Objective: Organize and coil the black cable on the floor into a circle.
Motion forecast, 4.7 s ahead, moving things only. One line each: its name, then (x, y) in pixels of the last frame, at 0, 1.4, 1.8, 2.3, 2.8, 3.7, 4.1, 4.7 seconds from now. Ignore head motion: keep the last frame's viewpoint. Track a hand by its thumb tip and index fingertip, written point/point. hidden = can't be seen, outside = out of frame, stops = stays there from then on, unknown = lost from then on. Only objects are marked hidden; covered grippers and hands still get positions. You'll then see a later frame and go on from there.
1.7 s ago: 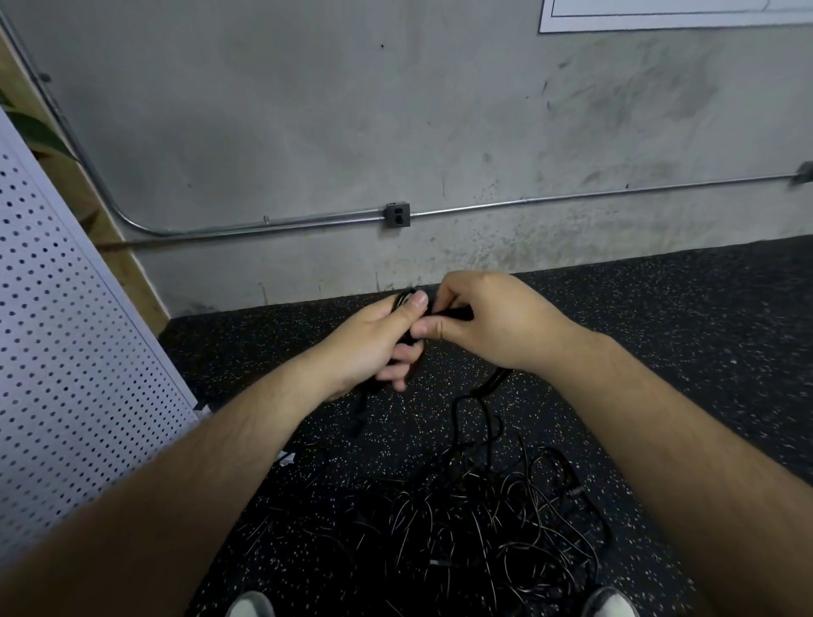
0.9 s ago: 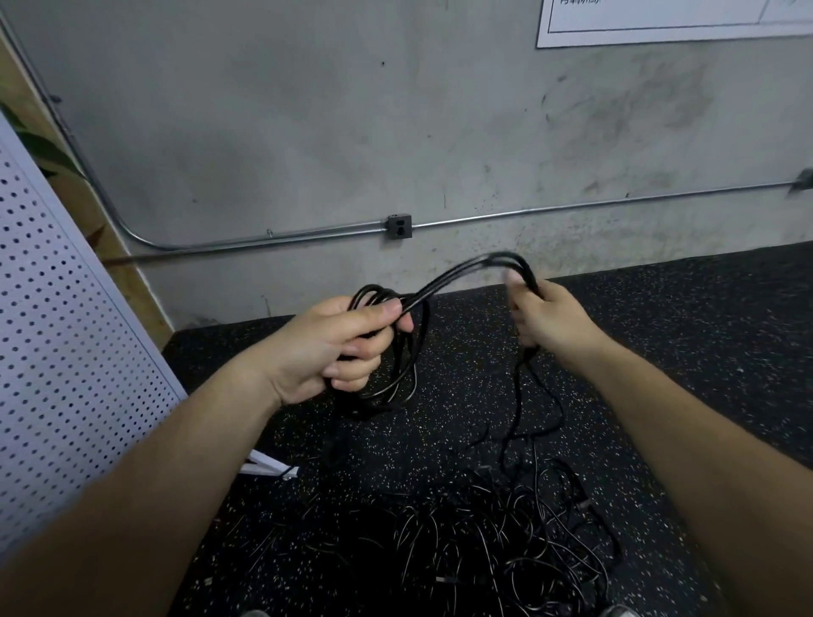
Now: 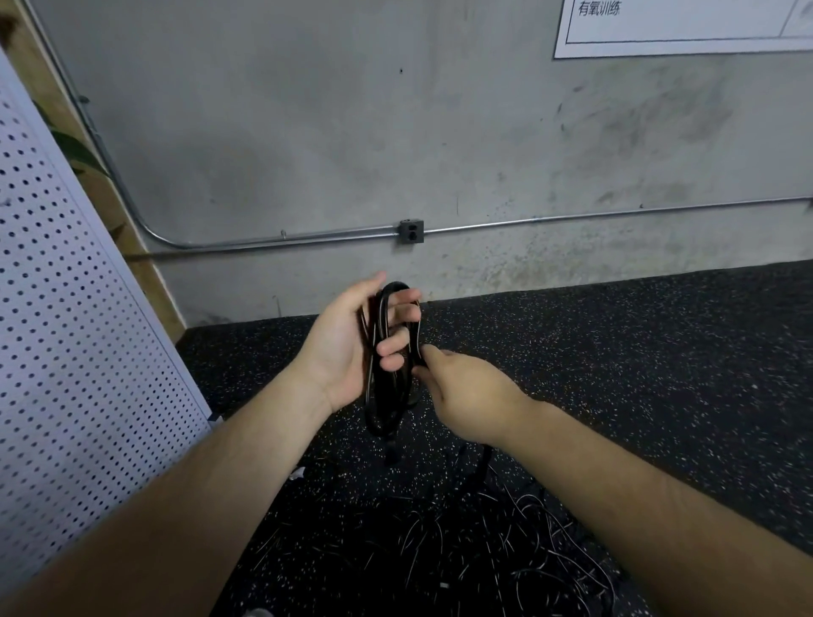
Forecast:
coiled black cable: (389, 356) (374, 307) (410, 378) (428, 363) (373, 318) (345, 290) (389, 305) (427, 381)
left hand: (398, 290)/(427, 301) (406, 315)/(419, 309) (451, 328)/(454, 361) (439, 275)/(440, 306) (364, 236)/(400, 243) (344, 239)/(363, 219) (418, 309)/(429, 278) (464, 314)/(460, 388)
right hand: (417, 369)/(427, 376) (389, 415)/(396, 407) (457, 339)/(487, 328) (476, 317)/(467, 324) (448, 343)/(448, 342) (411, 438)/(417, 454) (393, 424)/(406, 428) (463, 334)/(492, 325)

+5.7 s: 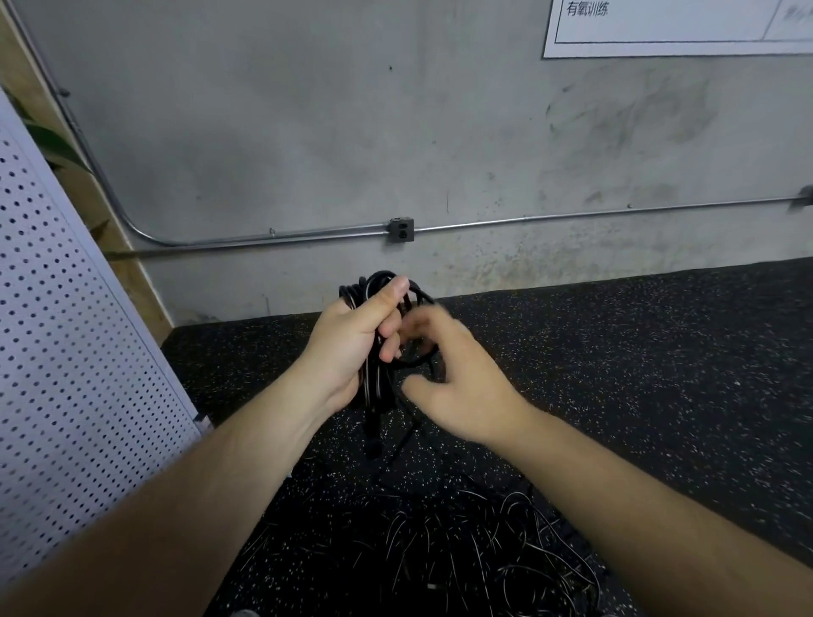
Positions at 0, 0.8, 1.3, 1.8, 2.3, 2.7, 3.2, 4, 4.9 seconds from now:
coiled black cable: (379, 350) (356, 353) (407, 372) (442, 369) (426, 394) (419, 348) (375, 312) (379, 322) (359, 297)
left hand: (406, 275)/(390, 328) (358, 275)/(360, 280) (445, 369)/(442, 377) (466, 428)/(461, 446) (460, 371)/(462, 373) (431, 327)/(413, 336) (369, 270)/(357, 282) (403, 289)/(413, 304) (392, 293)/(400, 305)
right hand: (407, 383)/(391, 338) (368, 405)/(377, 420) (408, 314)/(384, 353) (440, 316)/(427, 312) (407, 329)/(411, 361) (483, 327)/(484, 295) (406, 364)/(418, 398) (383, 408)/(390, 407) (378, 423)/(410, 430)

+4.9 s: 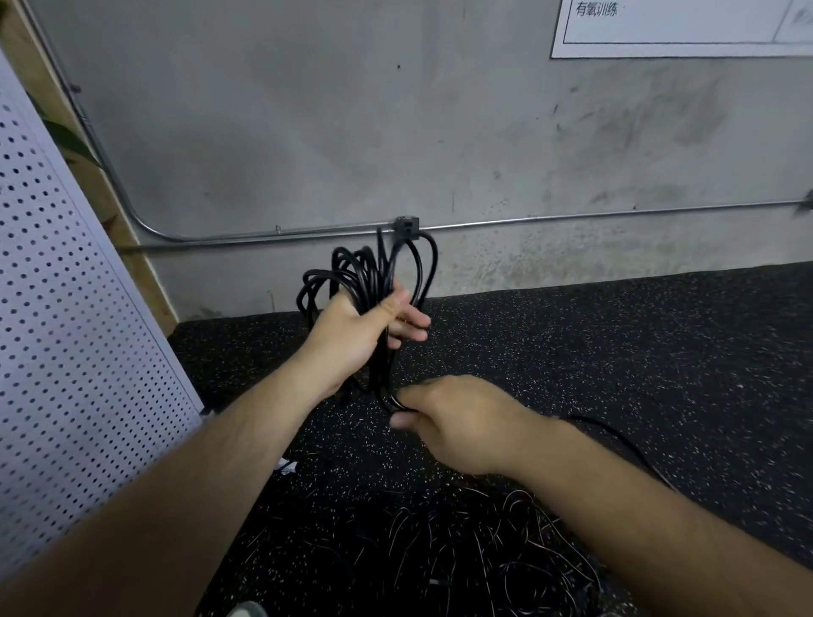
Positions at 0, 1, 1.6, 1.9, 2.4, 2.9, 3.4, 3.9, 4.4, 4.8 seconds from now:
coiled black cable: (371, 293) (430, 365) (413, 339) (383, 329) (369, 327) (402, 344) (377, 333) (354, 303) (413, 340) (436, 360)
left hand: (403, 290)/(410, 301) (451, 354)/(413, 390) (421, 289)/(415, 321) (391, 278)/(393, 309) (372, 275)/(377, 313) (415, 301)/(399, 327) (377, 270)/(379, 304) (372, 268)/(388, 308) (450, 316)/(453, 348) (466, 363)/(438, 381)
right hand: (389, 416)/(420, 424) (512, 325)/(533, 323) (499, 375)/(511, 371) (490, 424)/(490, 363) (426, 433)/(427, 403) (433, 358)/(448, 303) (435, 457)/(424, 438) (401, 458)/(388, 419) (456, 310)/(451, 341) (469, 315)/(499, 306)

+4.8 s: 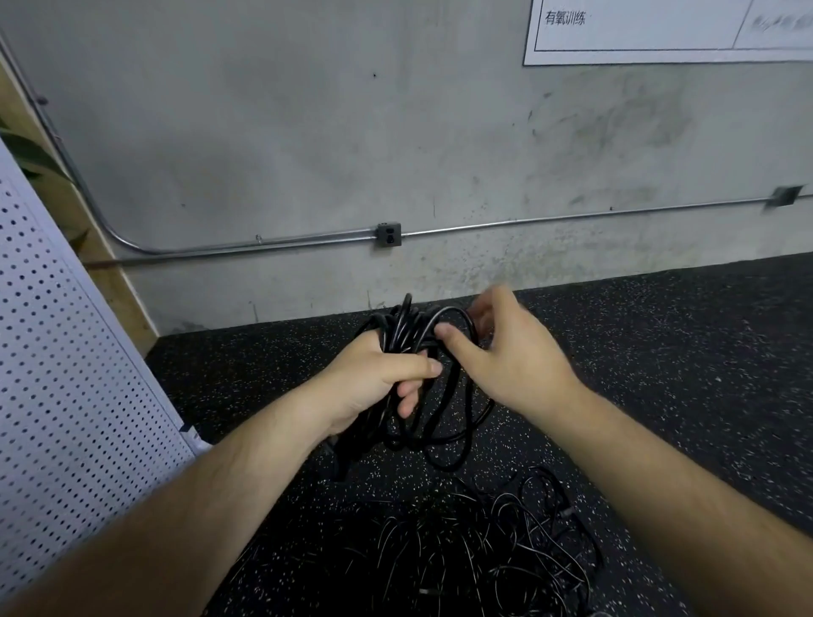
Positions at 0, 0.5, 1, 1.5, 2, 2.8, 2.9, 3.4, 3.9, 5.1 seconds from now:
coiled black cable: (409, 369) (410, 394) (399, 373) (419, 373) (423, 384) (427, 371) (423, 370) (406, 369) (385, 369) (381, 352)
left hand: (439, 371)/(410, 390) (403, 416)/(390, 406) (408, 328)/(373, 350) (453, 337)/(415, 315) (457, 420)/(435, 354) (447, 397)/(455, 343) (441, 388)/(449, 342) (425, 329)/(417, 305) (382, 315)/(375, 334) (411, 337)/(395, 323)
right hand: (440, 322)/(470, 312) (426, 420)/(398, 363) (416, 355)/(413, 335) (428, 317)/(436, 306) (390, 340)/(423, 317) (400, 344)/(400, 334) (397, 340)/(404, 343) (410, 293)/(411, 312) (378, 339)/(383, 344) (370, 408)/(373, 384)

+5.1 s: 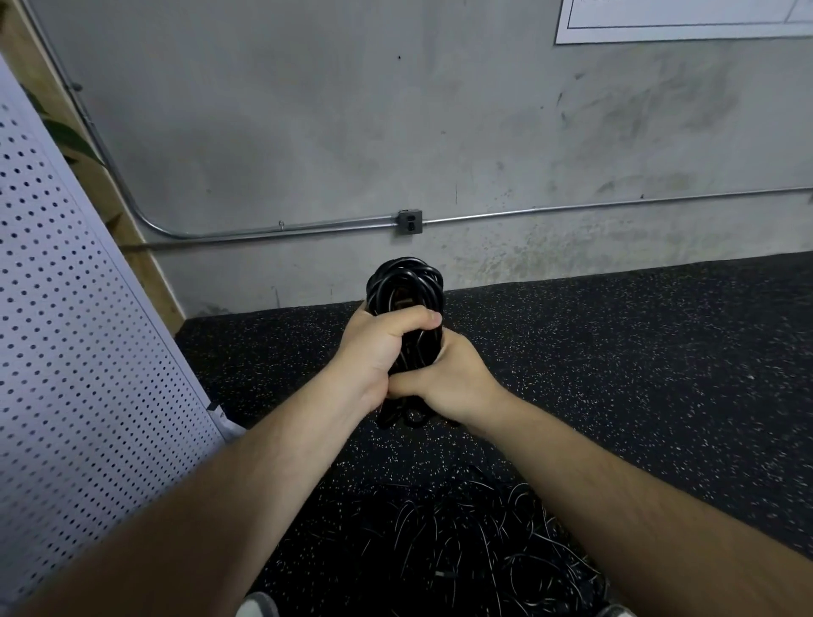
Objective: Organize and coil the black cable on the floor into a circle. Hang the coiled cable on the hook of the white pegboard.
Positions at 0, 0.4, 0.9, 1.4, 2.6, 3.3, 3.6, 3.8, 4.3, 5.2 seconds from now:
coiled black cable: (406, 337) (407, 348) (391, 343) (405, 337) (347, 359) (296, 363) (257, 351) (248, 374) (266, 426) (236, 466)
left hand: (438, 323)/(422, 309) (446, 332)/(426, 309) (419, 333)/(420, 339) (412, 278)/(411, 283) (365, 301)/(375, 319) (327, 303)/(313, 306) (285, 293)/(278, 304) (264, 317)/(260, 327) (264, 407)/(280, 422) (363, 587)/(365, 595)
right hand: (395, 392)/(398, 369) (370, 394)/(376, 360) (374, 384)/(392, 388) (383, 380)/(387, 341) (368, 323)/(374, 312) (299, 396)/(310, 313) (253, 402)/(276, 356) (242, 410)/(261, 374) (282, 478)/(293, 445) (266, 509)/(276, 492)

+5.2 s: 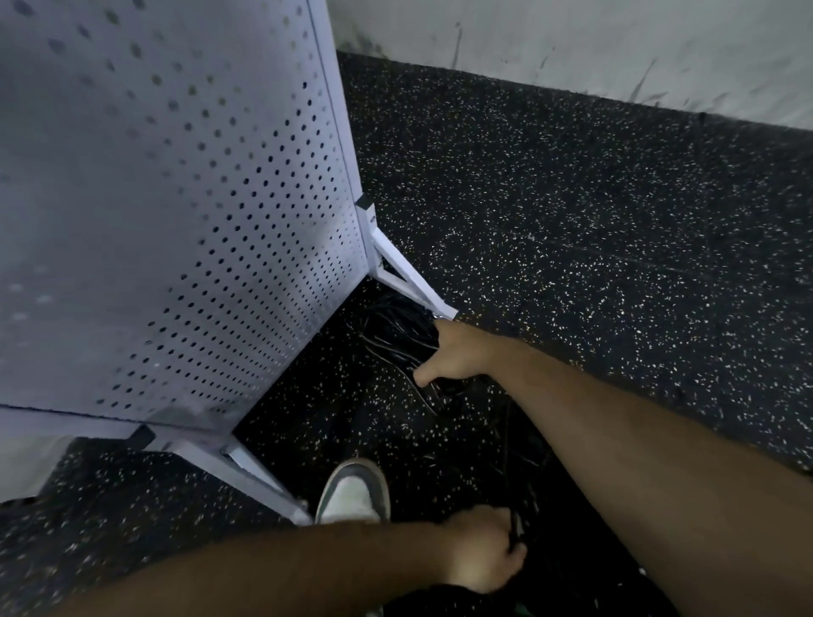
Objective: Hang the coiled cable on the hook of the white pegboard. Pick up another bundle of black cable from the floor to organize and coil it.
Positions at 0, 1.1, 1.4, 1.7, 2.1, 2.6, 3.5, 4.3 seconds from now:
coiled black cable: (404, 336) (422, 375) hidden hidden hidden hidden hidden hidden
loose black cable: (516, 524) (643, 428) outside hidden hidden hidden hidden hidden
left hand: (522, 541)/(513, 536) (662, 448)/(645, 474) unknown
right hand: (416, 388)/(425, 358) (648, 433)/(642, 429) unknown

